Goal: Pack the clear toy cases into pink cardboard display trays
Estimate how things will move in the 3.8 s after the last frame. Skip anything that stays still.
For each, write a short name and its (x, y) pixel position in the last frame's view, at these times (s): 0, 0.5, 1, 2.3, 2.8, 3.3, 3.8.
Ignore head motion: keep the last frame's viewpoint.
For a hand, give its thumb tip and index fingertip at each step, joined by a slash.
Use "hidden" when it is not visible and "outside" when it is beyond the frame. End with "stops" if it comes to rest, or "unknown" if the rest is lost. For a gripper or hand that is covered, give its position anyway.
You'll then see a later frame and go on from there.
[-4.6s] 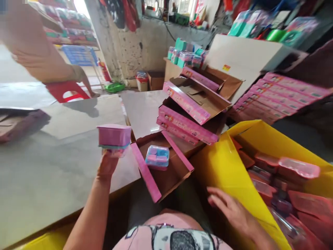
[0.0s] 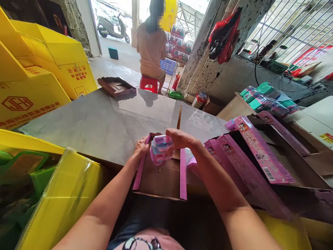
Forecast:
pink cardboard display tray: hidden (161, 172) (163, 168) (154, 162) (155, 161) (154, 161) (160, 166)
purple toy case with clear lid: (161, 149) (159, 139) (167, 136) (167, 136) (167, 136) (167, 136) (166, 133)
purple toy case with clear lid: (193, 165) (193, 165) hidden hidden (201, 165) (196, 140) (184, 144)
right hand: (168, 152)/(168, 137) (157, 143)/(164, 129) (182, 156)/(190, 141) unknown

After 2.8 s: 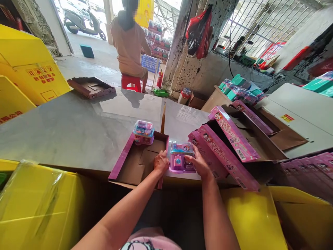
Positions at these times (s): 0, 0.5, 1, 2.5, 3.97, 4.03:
pink cardboard display tray: (140, 161) (139, 162) (144, 165) (142, 164) (133, 156) (133, 156)
purple toy case with clear lid: (144, 133) (144, 133) (143, 130) (136, 132) (144, 128) (144, 128)
purple toy case with clear lid: (182, 157) (174, 133) (165, 139) (162, 139) stops
left hand: (166, 158)/(168, 157) (166, 158)/(168, 156) (152, 141)/(153, 131) (130, 141)/(133, 140) (160, 163)/(162, 161) (160, 163)/(163, 159)
right hand: (185, 154)/(187, 144) (177, 140)/(180, 133) (168, 145)/(177, 128) (138, 133)/(138, 120) (161, 144)/(159, 131) (161, 145)/(158, 133)

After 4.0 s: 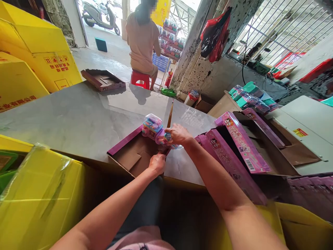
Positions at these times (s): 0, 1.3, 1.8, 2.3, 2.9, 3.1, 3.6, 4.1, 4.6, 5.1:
pink cardboard display tray: (138, 152) (137, 155) (137, 155) (137, 155) (137, 155) (137, 155) (137, 155) (148, 158) (169, 160) (153, 154)
purple toy case with clear lid: (166, 138) hidden (165, 137) (163, 138) (163, 138) (164, 138) (166, 140) (142, 122) stops
left hand: (164, 162)/(167, 159) (152, 134)/(163, 123) (158, 136)/(162, 121) (155, 135)/(162, 120) (153, 148)/(158, 136) (153, 150)/(158, 140) (155, 151)/(160, 143) (136, 143)/(136, 141) (148, 150)/(148, 148) (133, 146)/(131, 145)

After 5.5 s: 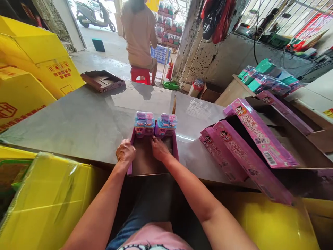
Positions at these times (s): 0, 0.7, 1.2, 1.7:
pink cardboard display tray: (152, 151) (132, 150) stops
left hand: (130, 146)/(130, 144) (125, 125)/(125, 110) (123, 122)/(124, 111) (116, 132)/(105, 121)
right hand: (152, 145)/(148, 137) (128, 132)/(126, 129) (138, 139)/(134, 132) (135, 141)/(130, 133)

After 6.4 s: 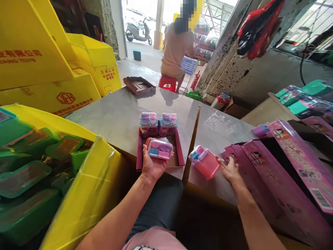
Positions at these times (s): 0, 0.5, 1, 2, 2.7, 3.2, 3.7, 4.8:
pink cardboard display tray: (160, 147) (161, 151) (159, 150) (157, 149) (157, 149) (155, 154) (157, 156) (163, 156)
coral pink toy case with clear lid: (160, 149) (153, 140) (149, 140) (151, 139) stops
coral pink toy case with clear lid: (205, 162) (205, 162) (205, 162) (205, 162) (209, 157) (181, 138) (177, 140) (175, 143)
left hand: (145, 143)/(159, 139) (143, 145)/(143, 143) (141, 147)/(140, 146) (181, 151)/(177, 145) (199, 157)/(192, 137) (182, 164)/(179, 152) (183, 168)/(182, 159) (159, 143)/(163, 129)

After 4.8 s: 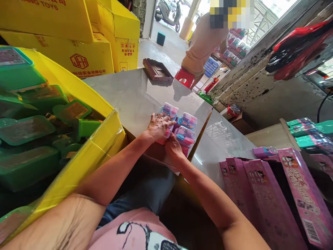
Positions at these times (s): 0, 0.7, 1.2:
coral pink toy case with clear lid: (185, 140) (185, 140) (179, 136)

